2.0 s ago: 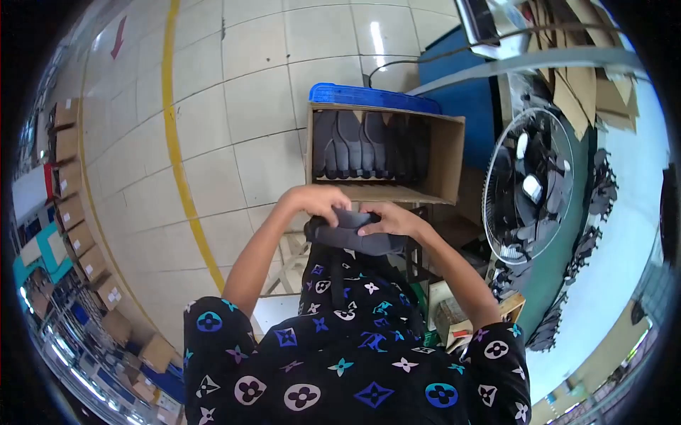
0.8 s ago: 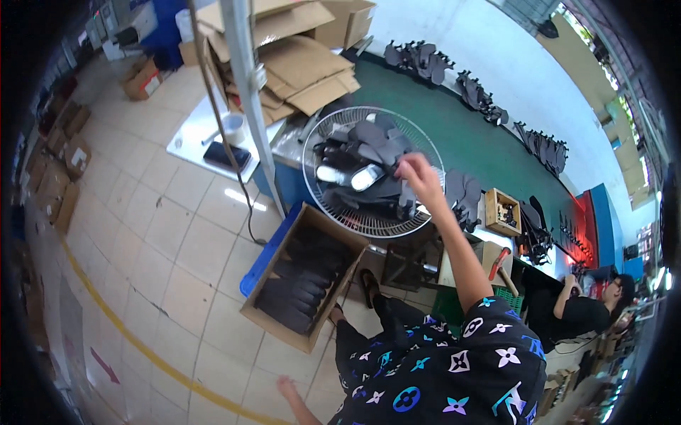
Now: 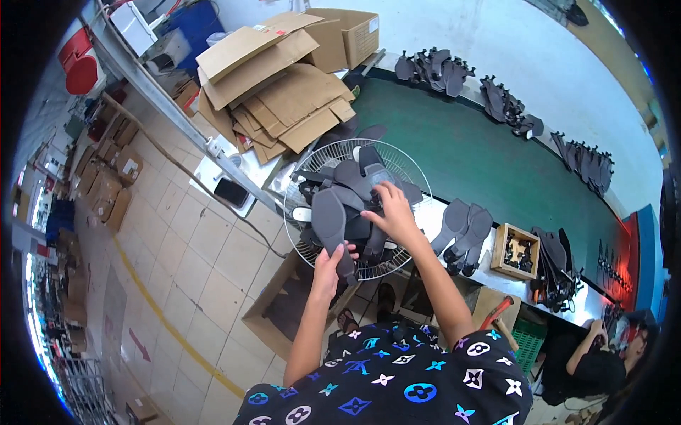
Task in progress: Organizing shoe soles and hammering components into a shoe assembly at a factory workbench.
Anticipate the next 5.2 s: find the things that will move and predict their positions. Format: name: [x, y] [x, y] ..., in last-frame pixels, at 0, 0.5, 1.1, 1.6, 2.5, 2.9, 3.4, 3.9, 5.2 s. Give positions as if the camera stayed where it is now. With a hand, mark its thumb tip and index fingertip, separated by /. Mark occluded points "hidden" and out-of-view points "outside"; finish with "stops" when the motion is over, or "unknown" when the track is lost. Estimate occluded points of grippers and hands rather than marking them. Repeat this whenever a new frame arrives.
dark gray shoe sole: [331, 228] [326, 215] [384, 216] [309, 250] [300, 342] [281, 363] [281, 398] [274, 394] [399, 238]
dark gray shoe sole: [362, 191] [356, 202] [402, 226] [328, 247] [308, 338] [341, 338] [310, 307] hidden hidden
dark gray shoe sole: [476, 232] [476, 232] [470, 230] [338, 240] [300, 332] [343, 336] [310, 305] hidden hidden
left hand: [341, 245]/[345, 240] [347, 236]/[348, 224] [401, 253]/[396, 236] [337, 274]/[330, 257] [302, 339]/[306, 328] [298, 369]/[299, 363] [297, 399]/[301, 396] [284, 406]/[289, 403] [403, 248]/[408, 234]
right hand: [369, 210]/[372, 196] [384, 248]/[387, 230] [458, 235]/[478, 234] [356, 266]/[356, 238] [312, 330]/[299, 329] [346, 336]/[346, 327] [302, 304]/[306, 299] [296, 309]/[300, 298] [413, 304]/[408, 297]

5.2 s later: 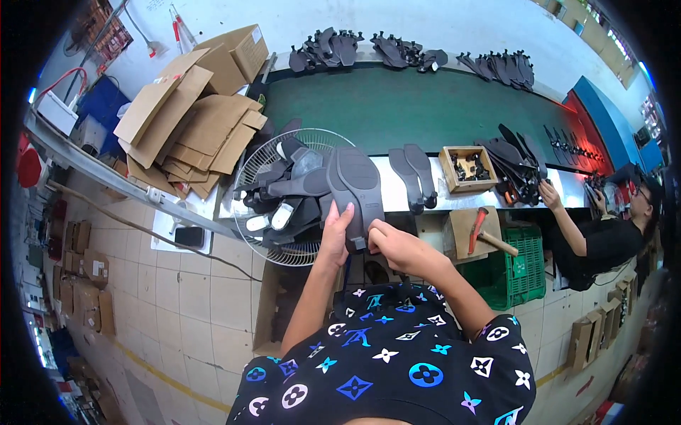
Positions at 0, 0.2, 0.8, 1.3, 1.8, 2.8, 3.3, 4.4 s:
dark gray shoe sole: [343, 197] [335, 216] [332, 331] [313, 296] hidden hidden hidden hidden
dark gray shoe sole: [361, 193] [350, 210] [334, 325] [314, 295] hidden hidden hidden hidden
dark gray shoe sole: hidden hidden hidden hidden hidden [417, 174] [373, 216] [345, 328]
dark gray shoe sole: hidden hidden hidden hidden hidden [299, 180] [261, 186] [336, 331]
left hand: [351, 205]/[352, 192] [350, 231]/[347, 214] [293, 340]/[294, 331] [399, 400]/[401, 398] [356, 389]/[358, 388] [297, 209]/[284, 189] [277, 203]/[280, 189] [318, 334]/[315, 326]
right hand: [386, 250]/[377, 246] [367, 280]/[358, 263] [337, 317]/[336, 314] [310, 295]/[312, 289] [296, 328]/[298, 328] [426, 136]/[423, 139] [370, 200]/[361, 207] [342, 313]/[337, 307]

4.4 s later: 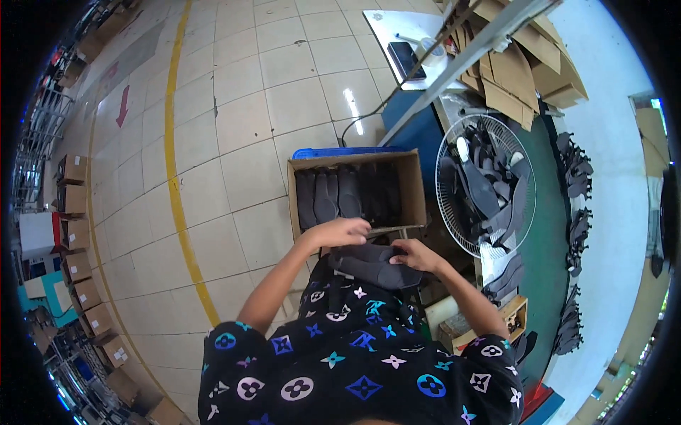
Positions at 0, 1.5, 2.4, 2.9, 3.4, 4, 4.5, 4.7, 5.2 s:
dark gray shoe sole: hidden [505, 214] [525, 229] [509, 248] [509, 277] [507, 267] stops
dark gray shoe sole: hidden [464, 183] [502, 198] [505, 221] [508, 217] [503, 214] [448, 191] [413, 194] [357, 263]
dark gray shoe sole: hidden hidden hidden hidden hidden [531, 246] [467, 203] [430, 194] [364, 275]
left hand: [359, 241]/[362, 232] [459, 174]/[472, 161] [490, 215]/[486, 191] [495, 242]/[500, 226] [499, 209]/[500, 200] [483, 222]/[477, 211] [443, 222]/[447, 206] [417, 228]/[417, 199] [349, 251]/[359, 245]
right hand: [391, 260]/[392, 250] [498, 236]/[498, 235] [522, 259]/[512, 247] [505, 268]/[500, 254] [507, 276]/[502, 273] [522, 259]/[517, 247] [465, 224]/[451, 217] [429, 218]/[429, 210] [379, 273]/[378, 260]

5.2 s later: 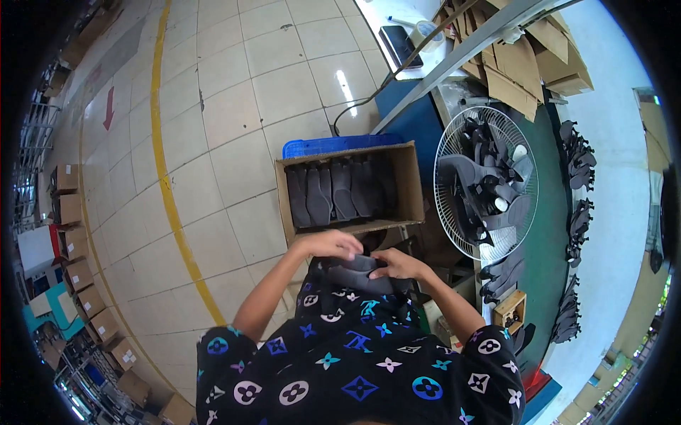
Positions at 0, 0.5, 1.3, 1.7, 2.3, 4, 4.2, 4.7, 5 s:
dark gray shoe sole: [351, 267] [365, 189] hidden hidden hidden hidden hidden hidden hidden
dark gray shoe sole: [359, 278] [367, 191] hidden hidden hidden hidden hidden hidden hidden
blue and white Aquafina cardboard sheet: hidden hidden [497, 57] [513, 66] [572, 55] [338, 198] [322, 191] [309, 196] [297, 196]
left hand: [342, 255]/[353, 248] [273, 296]/[270, 291] [477, 82]/[468, 84] [497, 55]/[496, 59] unknown
right hand: [374, 276]/[373, 261] [366, 183]/[372, 183] [425, 276]/[420, 271] [447, 292]/[444, 286] [453, 275]/[451, 269] [448, 213]/[429, 199] [416, 207]/[407, 202] [391, 206]/[383, 207] [391, 206]/[385, 195]

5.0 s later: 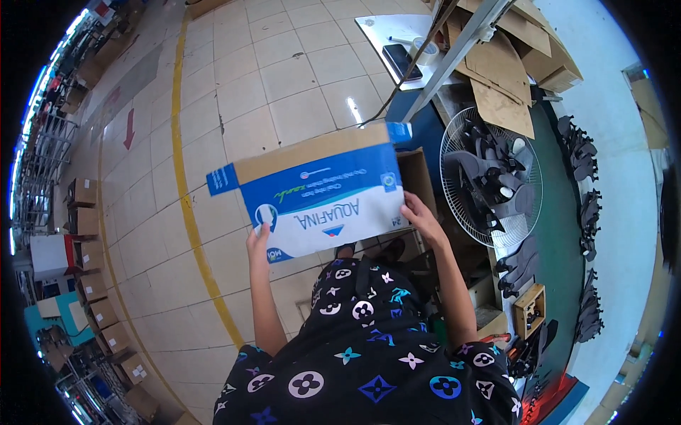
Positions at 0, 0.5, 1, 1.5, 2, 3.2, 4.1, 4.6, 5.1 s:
blue and white Aquafina cardboard sheet: [321, 198] [328, 201] [351, 215] [346, 228] [360, 219] [359, 214] [366, 208] [360, 211] [369, 206]
left hand: [266, 224]/[269, 220] [265, 198]/[242, 194] [282, 179]/[285, 181] [273, 187]/[276, 187] [299, 198]/[293, 194] [314, 199]/[310, 203] [313, 184]/[307, 183] [311, 182]/[306, 181] [341, 210]/[333, 190]
right hand: [407, 202]/[402, 195] [403, 198]/[398, 199] [414, 205]/[423, 195] [407, 173]/[396, 181] [408, 177]/[411, 181] [402, 180]/[403, 183] [394, 172]/[401, 163] [395, 175]/[398, 164] [393, 200]/[406, 184]

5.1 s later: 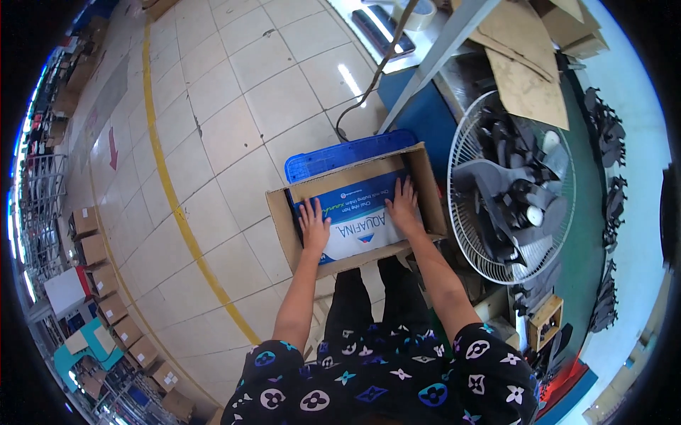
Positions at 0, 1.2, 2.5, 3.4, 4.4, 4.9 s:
dark gray heeled shoe sole: hidden [543, 186] [353, 241] [327, 222] [303, 228] [303, 228]
dark gray heeled shoe sole: hidden [568, 269] [389, 242] [334, 221] [308, 226] [308, 226]
dark gray shoe sole with white heel: hidden hidden [512, 264] [512, 264] [512, 264] [509, 240]
left hand: [327, 221]/[313, 200] [525, 199]/[521, 182] [371, 267]/[370, 237] [291, 300]/[284, 293] [282, 322]/[284, 318] [448, 206]/[452, 195]
right hand: [387, 202]/[400, 180] [568, 275]/[566, 261] [399, 215]/[379, 223] [332, 220]/[330, 217] [318, 237]/[326, 237] [523, 277]/[526, 268]

